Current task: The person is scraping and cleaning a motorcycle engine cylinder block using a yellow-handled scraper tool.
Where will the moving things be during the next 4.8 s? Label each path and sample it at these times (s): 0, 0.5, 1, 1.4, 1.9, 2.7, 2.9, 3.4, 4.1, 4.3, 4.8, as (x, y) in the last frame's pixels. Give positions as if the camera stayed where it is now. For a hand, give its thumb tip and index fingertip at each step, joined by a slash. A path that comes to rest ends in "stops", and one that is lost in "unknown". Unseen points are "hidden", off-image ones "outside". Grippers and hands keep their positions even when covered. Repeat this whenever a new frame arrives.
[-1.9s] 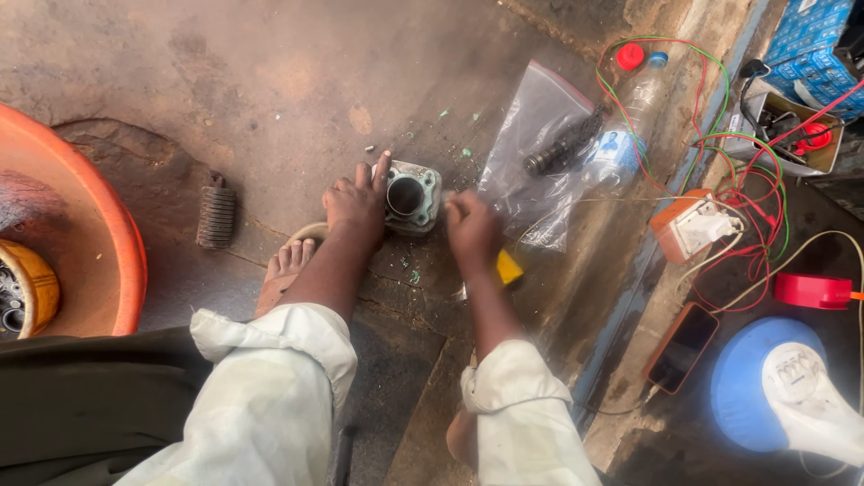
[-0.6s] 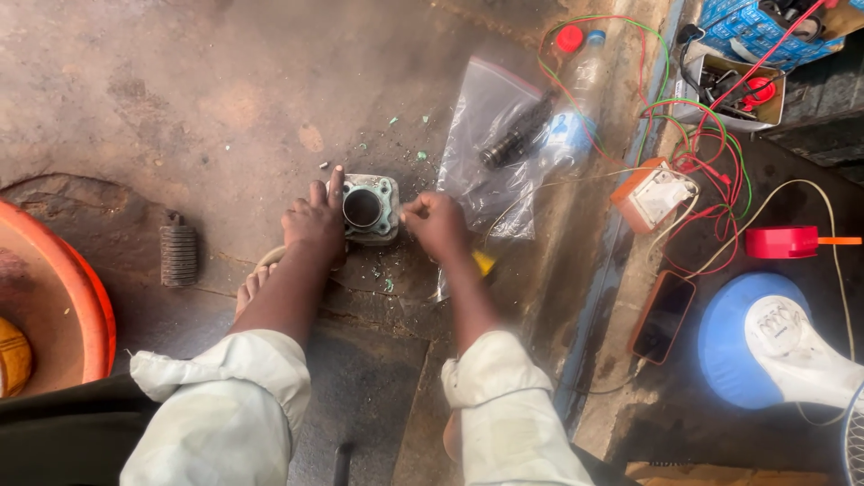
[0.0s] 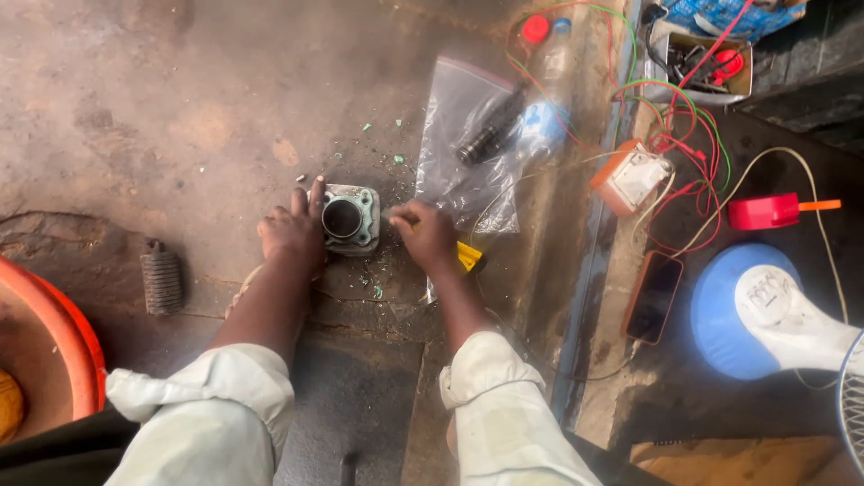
yellow-handled scraper: (463, 252) (456, 250) (413, 267) (461, 245) (461, 251) (459, 262) (462, 263) (460, 282) (425, 288) (422, 289) hidden
left hand: (311, 238)/(314, 176) (342, 281)/(320, 175) (344, 263)/(321, 176) (344, 263)/(322, 176) (342, 264)/(325, 177) (342, 264)/(324, 178) (340, 262)/(326, 179) (341, 262)/(327, 179) (347, 249)/(292, 173) (351, 265)/(287, 171) (361, 273)/(293, 189)
right hand: (388, 221)/(394, 212) (385, 208)/(390, 205) (380, 217)/(379, 212) (385, 210)/(383, 204) (381, 212)/(377, 202) (380, 231)/(377, 235) (384, 228)/(384, 222) (382, 241)/(385, 235) (365, 229)/(368, 222) (363, 231)/(367, 223) (376, 220)/(379, 218)

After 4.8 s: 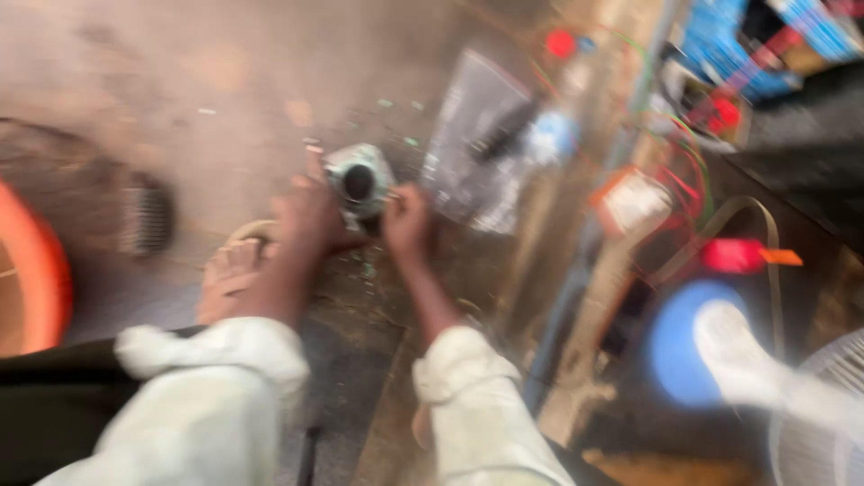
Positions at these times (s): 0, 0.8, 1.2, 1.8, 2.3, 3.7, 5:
metal engine cylinder block: (359, 184) (371, 188) (375, 189) (377, 192) (377, 189) (370, 183) (372, 184)
left hand: (366, 248)/(312, 150) (361, 251)/(332, 144) (358, 242)/(339, 148) (343, 238)/(348, 157) (347, 232)/(345, 155) (343, 245)/(338, 145) (343, 230)/(340, 147)
right hand: (389, 198)/(392, 196) (403, 207)/(407, 203) (398, 213)/(404, 213) (396, 214)/(401, 213) (397, 208)/(399, 204) (388, 211)/(393, 207) (396, 207)/(400, 208)

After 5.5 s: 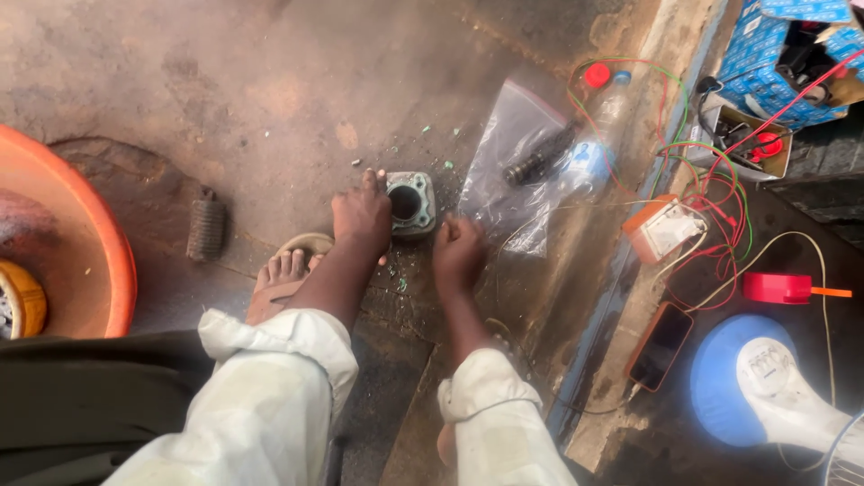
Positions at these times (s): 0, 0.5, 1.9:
left hand: (377, 249)/(375, 169) (379, 256)/(374, 175) (406, 249)/(379, 166)

